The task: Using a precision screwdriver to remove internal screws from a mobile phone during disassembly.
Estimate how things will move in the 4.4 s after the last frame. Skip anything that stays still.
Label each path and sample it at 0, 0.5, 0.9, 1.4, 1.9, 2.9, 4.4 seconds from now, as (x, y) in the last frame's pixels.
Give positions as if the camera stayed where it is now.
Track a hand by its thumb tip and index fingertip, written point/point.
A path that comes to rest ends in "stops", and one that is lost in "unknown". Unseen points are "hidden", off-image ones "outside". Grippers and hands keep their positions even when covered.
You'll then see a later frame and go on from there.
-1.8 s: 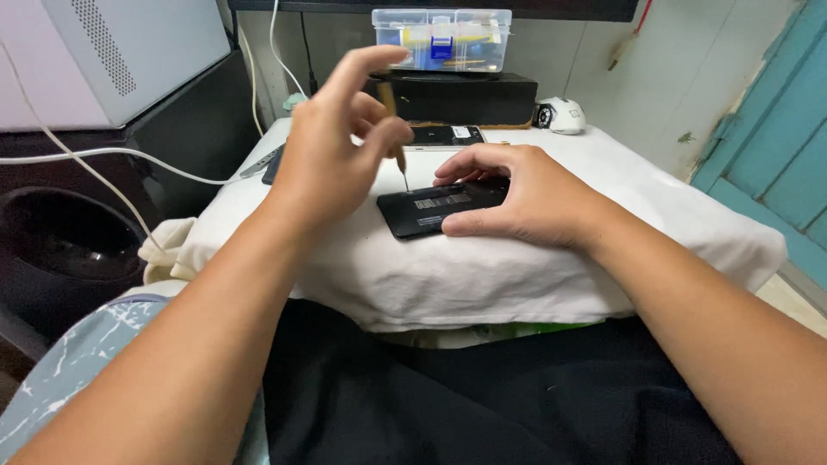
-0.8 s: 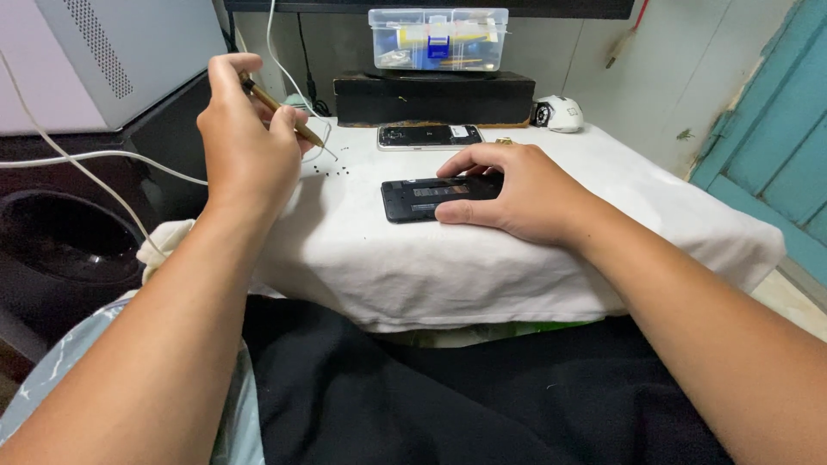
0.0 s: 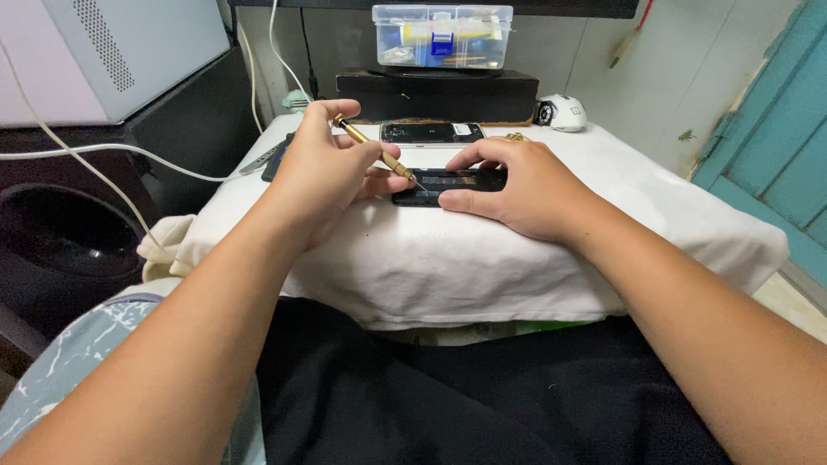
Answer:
gold precision screwdriver: (380, 152) (382, 149) (381, 147) (422, 124) (431, 125) (388, 129) (423, 123)
left hand: (374, 147)/(357, 113) (380, 147)/(362, 105) (371, 142)/(365, 100) (415, 130)/(431, 68) (414, 117)/(453, 56) (402, 133)/(373, 70) (424, 130)/(441, 55)
right hand: (444, 202)/(449, 174) (444, 202)/(449, 174) (443, 202)/(449, 176) (441, 202)/(448, 174) (443, 202)/(447, 175) (442, 208)/(429, 199) (447, 203)/(442, 173)

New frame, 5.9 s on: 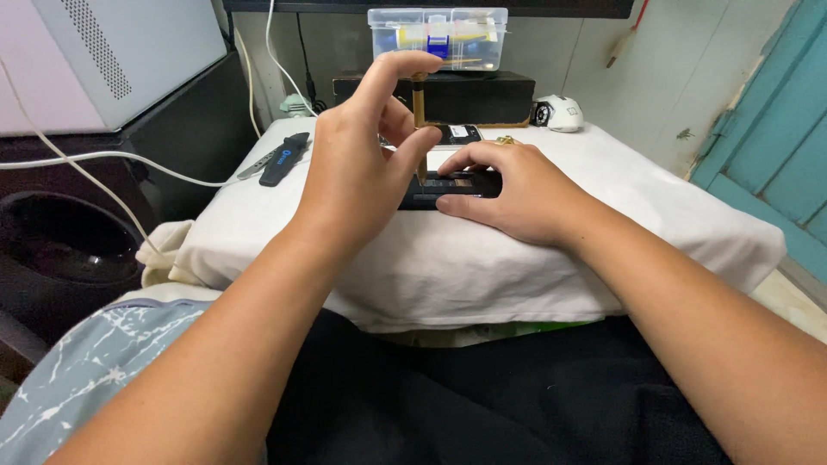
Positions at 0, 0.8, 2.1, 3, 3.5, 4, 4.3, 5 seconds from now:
gold precision screwdriver: (420, 127) (336, 110) (265, 123) (412, 150) (415, 150) (420, 146) (449, 135) (453, 135)
left hand: (429, 138)/(439, 69) (339, 100)/(321, 52) (261, 112)/(230, 84) (409, 128)/(386, 93) (414, 131)/(392, 97) (422, 134)/(404, 87) (450, 138)/(458, 77) (454, 126)/(466, 62)
right hand: (442, 205)/(440, 177) (446, 204)/(443, 173) (448, 216)/(439, 171) (465, 212)/(422, 170) (466, 213)/(423, 170) (468, 213)/(425, 168) (464, 213)/(448, 185) (462, 214)/(448, 188)

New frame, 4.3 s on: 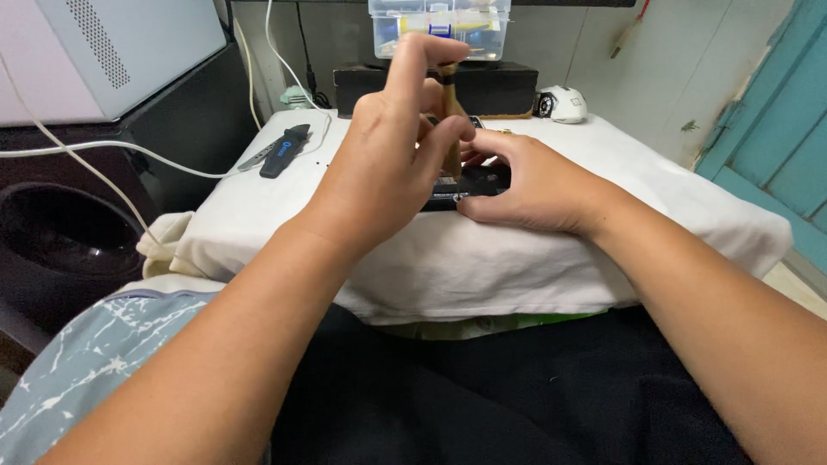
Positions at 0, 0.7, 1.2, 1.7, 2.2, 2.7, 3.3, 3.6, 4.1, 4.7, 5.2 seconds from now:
gold precision screwdriver: (452, 124) (456, 124) (459, 122) (464, 123) (463, 123) (458, 123) (463, 122) (459, 123) (285, 108) (290, 114) (367, 120)
black phone with exposed back: (445, 190) (444, 190) (444, 189) (445, 190) (446, 189) (445, 189) (445, 189) (445, 190) (443, 188) (426, 190) (413, 194)
tiny black screw: hidden hidden hidden hidden hidden hidden hidden hidden hidden (346, 152) (419, 161)
left hand: (453, 127)/(461, 64) (457, 115)/(470, 49) (463, 117)/(480, 52) (473, 119)/(486, 58) (478, 125)/(485, 57) (469, 127)/(477, 55) (464, 135)/(484, 55) (458, 136)/(479, 56) (290, 104)/(254, 68) (288, 111)/(253, 75) (371, 102)/(336, 79)
right hand: (467, 205)/(451, 176) (465, 205)/(450, 179) (467, 203)/(459, 183) (465, 203)/(450, 181) (467, 201)/(445, 176) (468, 204)/(457, 182) (466, 204)/(456, 182) (467, 203)/(449, 182) (457, 205)/(442, 157) (459, 207)/(442, 148) (452, 212)/(442, 144)

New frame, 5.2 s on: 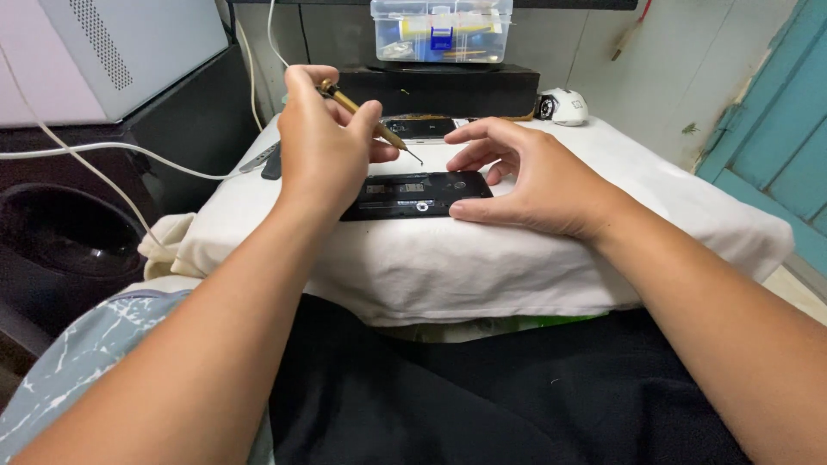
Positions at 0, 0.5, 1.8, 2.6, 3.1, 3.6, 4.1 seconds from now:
gold precision screwdriver: (370, 121) (367, 129) (407, 113) stops
left hand: (373, 104)/(338, 81) (370, 113)/(338, 90) (412, 112)/(412, 54) (411, 108)/(420, 49) (410, 112)/(430, 48) (414, 115)/(429, 47) (417, 117)/(430, 53)

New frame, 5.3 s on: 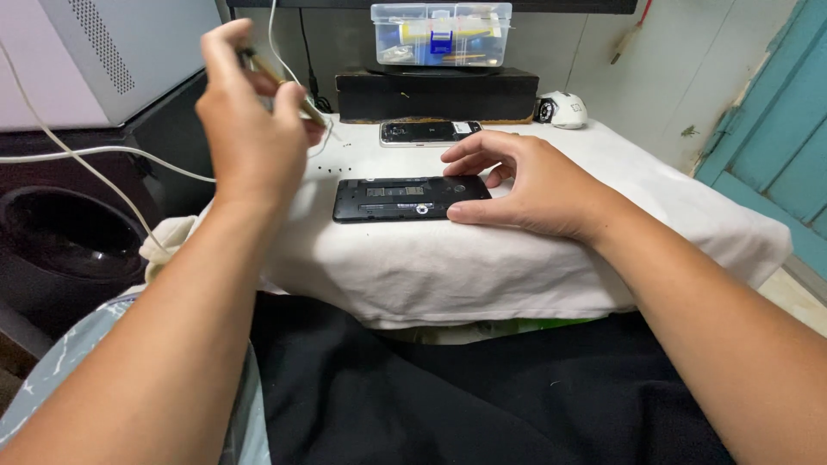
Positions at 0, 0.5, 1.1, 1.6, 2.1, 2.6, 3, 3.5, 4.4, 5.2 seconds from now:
gold precision screwdriver: (291, 93) (269, 116) (272, 119) (379, 128) (385, 135) (388, 133) (420, 115) (428, 113) (423, 107) (413, 98)
tiny black screw: hidden hidden (321, 163) (423, 170) (429, 177) (427, 178) hidden hidden hidden hidden
left hand: (289, 90)/(253, 31) (265, 112)/(235, 70) (265, 117)/(236, 75) (378, 113)/(350, 87) (387, 118)/(357, 98) (391, 118)/(364, 90) (427, 119)/(435, 54) (430, 118)/(448, 54) (438, 119)/(432, 54) (432, 115)/(416, 50)
right hand: (453, 213)/(443, 167) (455, 215)/(442, 162) (454, 214)/(442, 162) (452, 215)/(440, 163) (454, 215)/(442, 162) (452, 214)/(441, 163) (453, 213)/(435, 150) (453, 212)/(432, 144) (454, 212)/(433, 146) (453, 219)/(437, 136)

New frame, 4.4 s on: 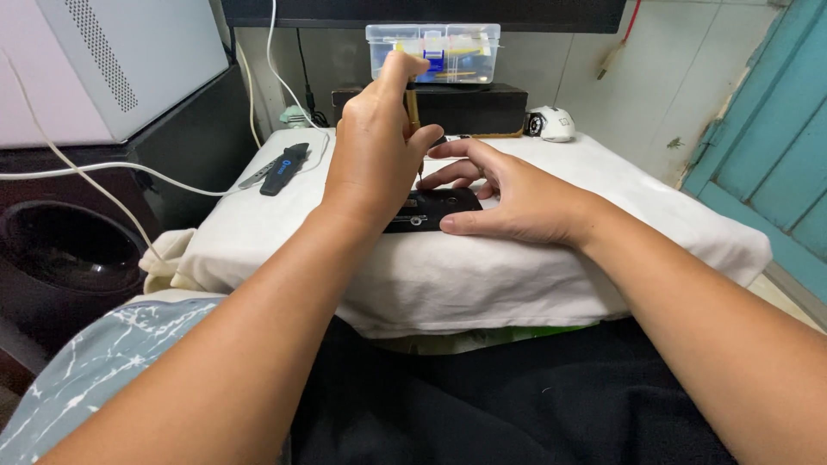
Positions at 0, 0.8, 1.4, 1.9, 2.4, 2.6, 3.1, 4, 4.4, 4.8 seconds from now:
gold precision screwdriver: (415, 124) (405, 116) (398, 120) (391, 136) (390, 137) (411, 126) (424, 128) (424, 127) (326, 90) (278, 132)
left hand: (429, 135)/(423, 75) (424, 132)/(407, 71) (417, 129)/(398, 76) (402, 125)/(375, 91) (403, 128)/(377, 91) (422, 134)/(411, 76) (413, 124)/(445, 69) (429, 126)/(447, 70) (339, 106)/(308, 23) (281, 130)/(250, 85)

